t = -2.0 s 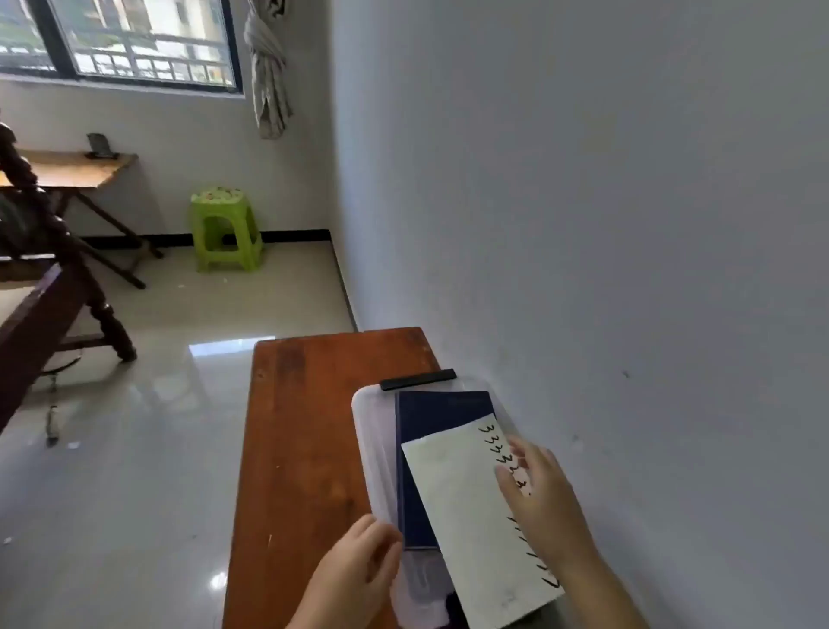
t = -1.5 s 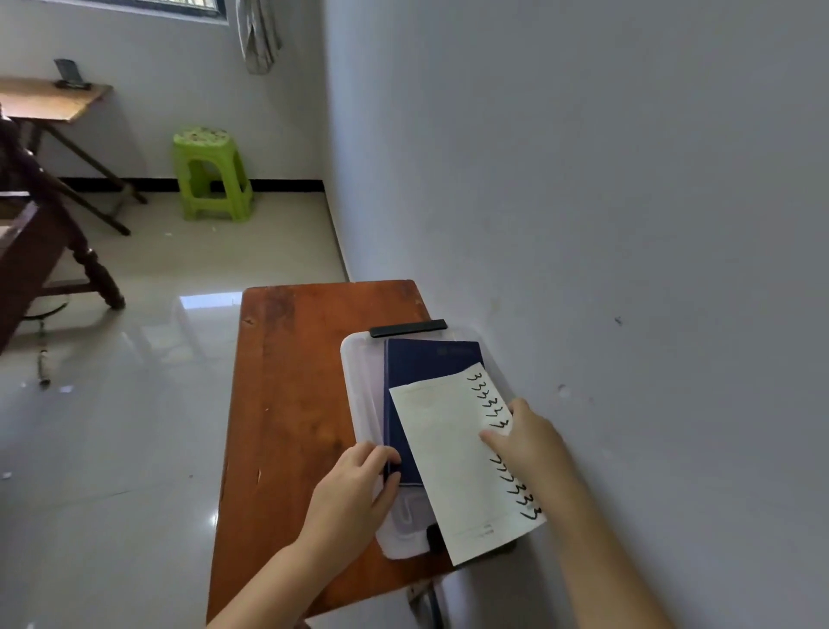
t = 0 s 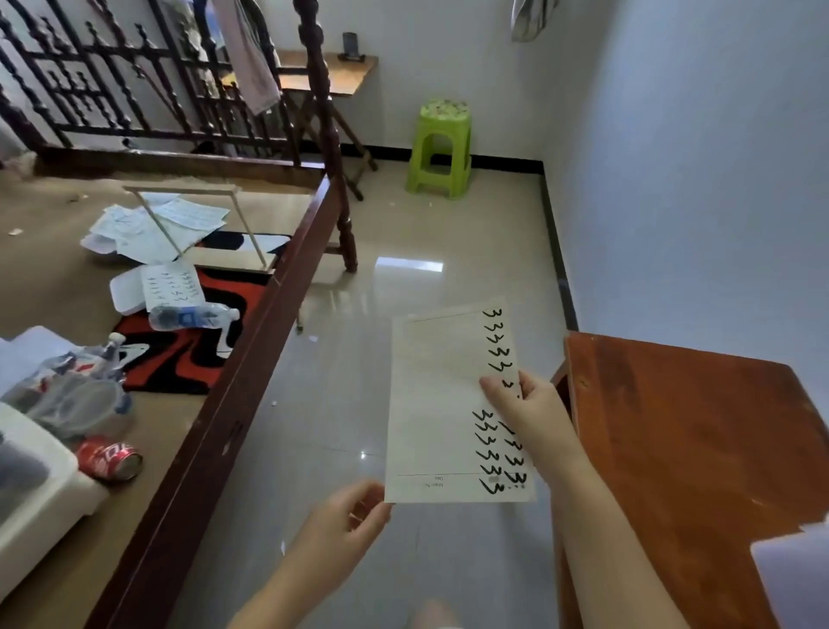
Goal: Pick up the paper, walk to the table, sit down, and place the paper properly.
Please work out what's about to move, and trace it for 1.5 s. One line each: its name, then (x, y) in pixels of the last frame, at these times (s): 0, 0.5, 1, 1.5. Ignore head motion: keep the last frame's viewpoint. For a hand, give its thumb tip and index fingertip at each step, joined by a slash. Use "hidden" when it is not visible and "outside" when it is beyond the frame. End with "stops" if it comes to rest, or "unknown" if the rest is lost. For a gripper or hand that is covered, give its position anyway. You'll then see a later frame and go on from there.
white paper with handwritten 3s: (455, 405) (488, 215) (517, 113) (498, 56)
left hand: (391, 501)/(402, 503) (442, 274)/(448, 269) (472, 152)/(476, 149) (466, 88)/(467, 86)
right hand: (480, 377)/(477, 377) (504, 198)/(501, 203) (531, 98)/(529, 104) (505, 45)/(504, 47)

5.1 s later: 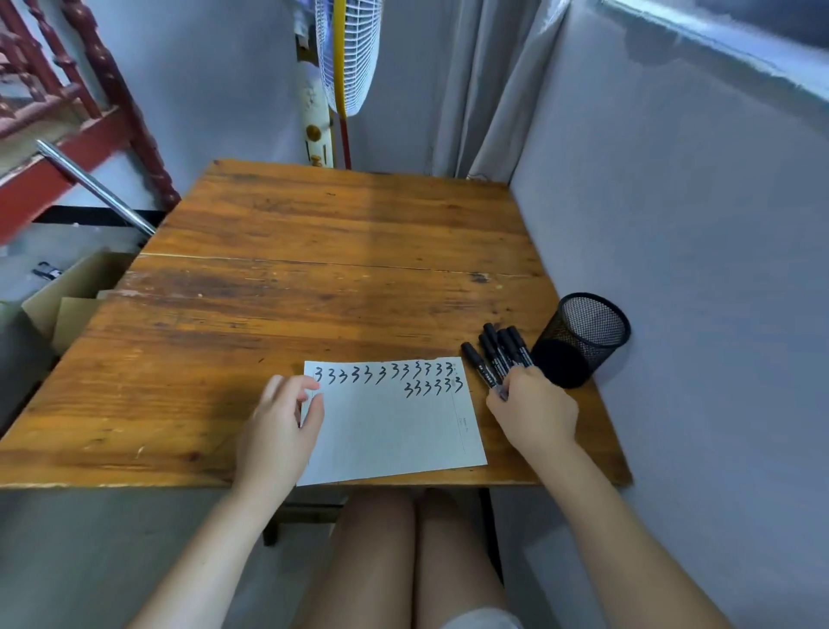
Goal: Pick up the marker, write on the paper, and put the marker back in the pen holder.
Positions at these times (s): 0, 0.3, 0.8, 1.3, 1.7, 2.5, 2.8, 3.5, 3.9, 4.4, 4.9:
black marker: (486, 375) (465, 386) (452, 403) (513, 359) (445, 402) (466, 400) (464, 410) (440, 389) (616, 297) (587, 346) (573, 349)
left hand: (317, 394)/(318, 388) (413, 401)/(413, 355) (414, 429)/(399, 443) (338, 389)/(316, 415) (384, 436)/(367, 437) (391, 432)/(368, 440) (401, 445)/(382, 448) (414, 409)/(378, 446) (393, 437)/(374, 443) stops
right hand: (495, 377)/(509, 376) (469, 395)/(471, 390) (405, 396)/(422, 425) (473, 337)/(469, 362) (420, 382)/(413, 396) (447, 377)/(426, 405) (445, 389)/(426, 423) (417, 367)/(418, 394) (637, 287)/(626, 283) (594, 319)/(601, 306) (548, 384)/(557, 390)

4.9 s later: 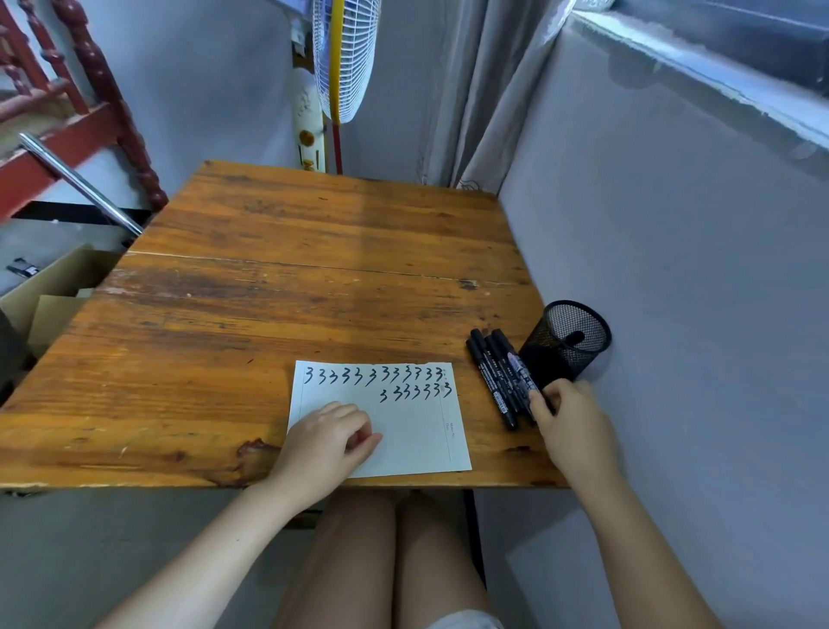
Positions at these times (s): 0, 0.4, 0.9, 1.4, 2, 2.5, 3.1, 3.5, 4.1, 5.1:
black marker: (521, 372) (411, 428) (419, 415) (410, 404) (406, 412) (437, 402) (421, 422) (432, 405) (601, 302) (553, 345)
left hand: (379, 438)/(365, 444) (382, 438)/(376, 429) (391, 425)/(347, 465) (346, 428)/(313, 448) (349, 430)/(317, 445) (356, 433)/(333, 442) (384, 442)/(369, 457) (392, 416)/(351, 454) (357, 437)/(346, 448) (354, 436)/(351, 446)
right hand: (533, 388)/(542, 395) (443, 412)/(439, 426) (381, 408)/(389, 435) (390, 386)/(384, 394) (389, 393)/(380, 402) (425, 382)/(406, 407) (419, 397)/(405, 426) (410, 392)/(411, 416) (624, 286)/(621, 296) (498, 403)/(512, 399)

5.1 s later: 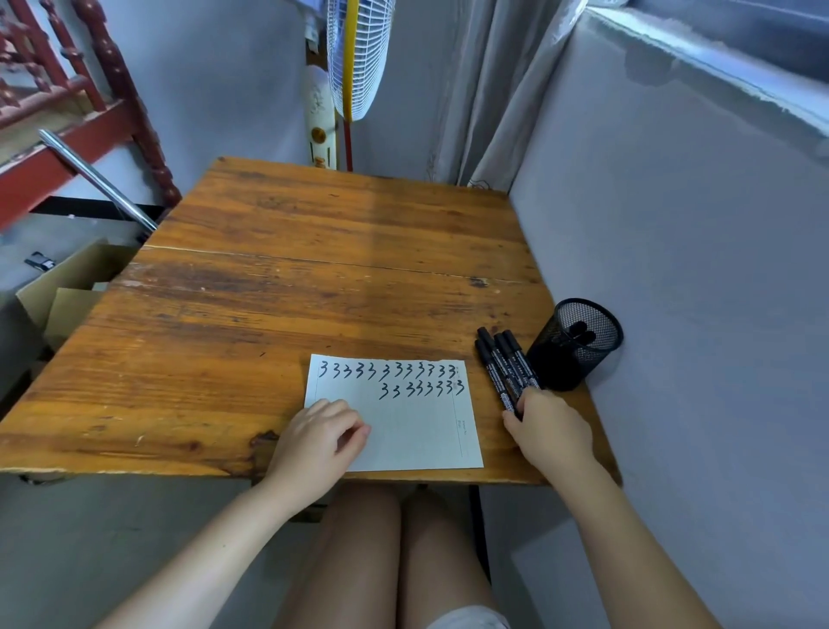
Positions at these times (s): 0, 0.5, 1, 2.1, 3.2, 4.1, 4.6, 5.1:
black marker: (497, 383) (420, 414) (438, 409) (494, 355) (424, 411) (439, 404) (427, 383) (595, 319)
left hand: (364, 429)/(361, 439) (404, 420)/(395, 392) (387, 431)/(369, 448) (338, 372)/(303, 416) (358, 430)/(335, 436) (405, 417)/(373, 445) (393, 391)/(389, 410) (378, 414)/(379, 422)
right hand: (508, 400)/(521, 397) (463, 382)/(455, 394) (421, 387)/(400, 412) (460, 347)/(460, 357) (402, 393)/(397, 407) (424, 386)/(426, 416) (480, 359)/(474, 368) (608, 308)/(605, 304)

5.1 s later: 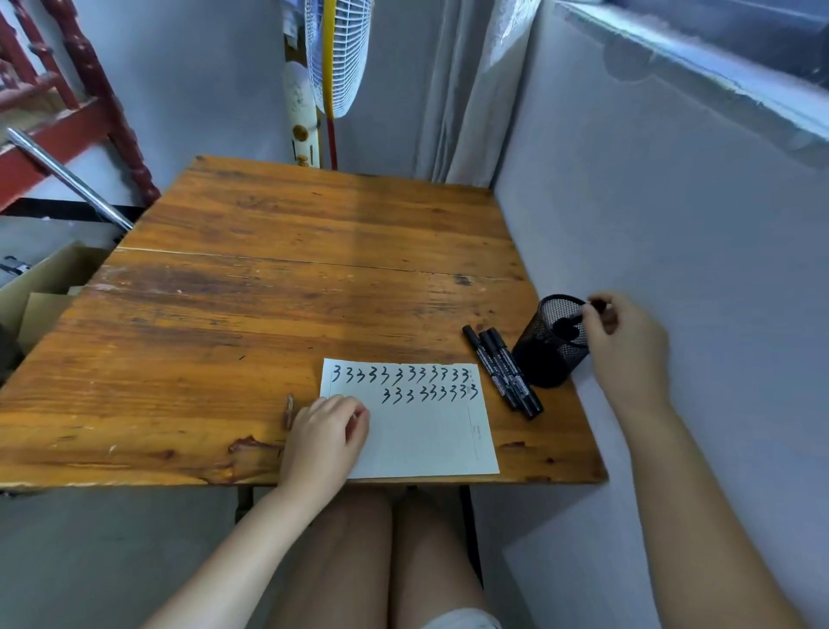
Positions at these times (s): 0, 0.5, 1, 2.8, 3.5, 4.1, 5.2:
black marker: (578, 315) (562, 334) (562, 334) hidden hidden hidden hidden
black marker: (490, 367) (485, 361) (479, 334) (443, 383) (407, 408) (433, 404) (411, 398)
left hand: (361, 416)/(362, 424) (358, 420)/(362, 427) (363, 417)/(362, 424) (363, 400)/(326, 435) (363, 431)/(339, 439) (363, 423)/(333, 433) (395, 419)/(385, 446)
right hand: (590, 304)/(587, 300) (499, 373)/(504, 367) (506, 360)/(508, 357) (413, 369)/(431, 391) (388, 392)/(385, 401) (424, 383)/(406, 404) (479, 350)/(468, 365)

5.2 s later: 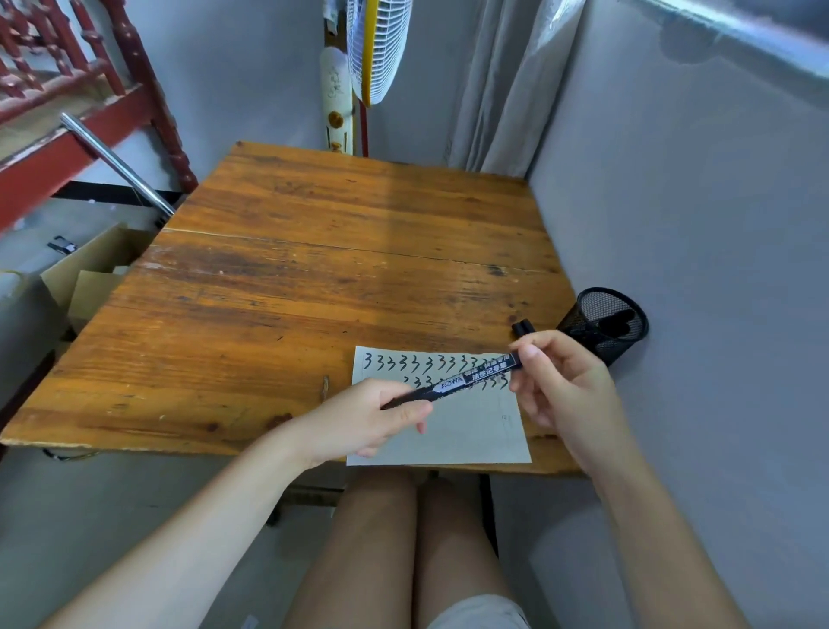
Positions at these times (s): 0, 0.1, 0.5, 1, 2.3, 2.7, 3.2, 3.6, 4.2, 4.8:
black marker: (456, 383) (511, 336) (612, 309) (621, 327) stops
black marker: (522, 333) (522, 333) (522, 333) (541, 359) (454, 387) (447, 382) (428, 397) (437, 394) (437, 394) (439, 385)
left hand: (435, 404)/(423, 430) (431, 391)/(437, 396) (391, 403)/(382, 420) (390, 403)/(380, 420) (414, 399)/(372, 438) (380, 407)/(358, 423) (385, 427)/(366, 426) (385, 426)/(366, 423) (409, 412)/(380, 415) (422, 387)/(390, 420)
right hand: (522, 339)/(510, 353) (579, 301)/(569, 317) (624, 289)/(624, 290) (552, 375)/(557, 368) (410, 381)/(432, 403) (426, 365)/(427, 385) (409, 384)/(407, 391) (419, 377)/(414, 393) (433, 367)/(422, 399) (485, 358)/(480, 389)

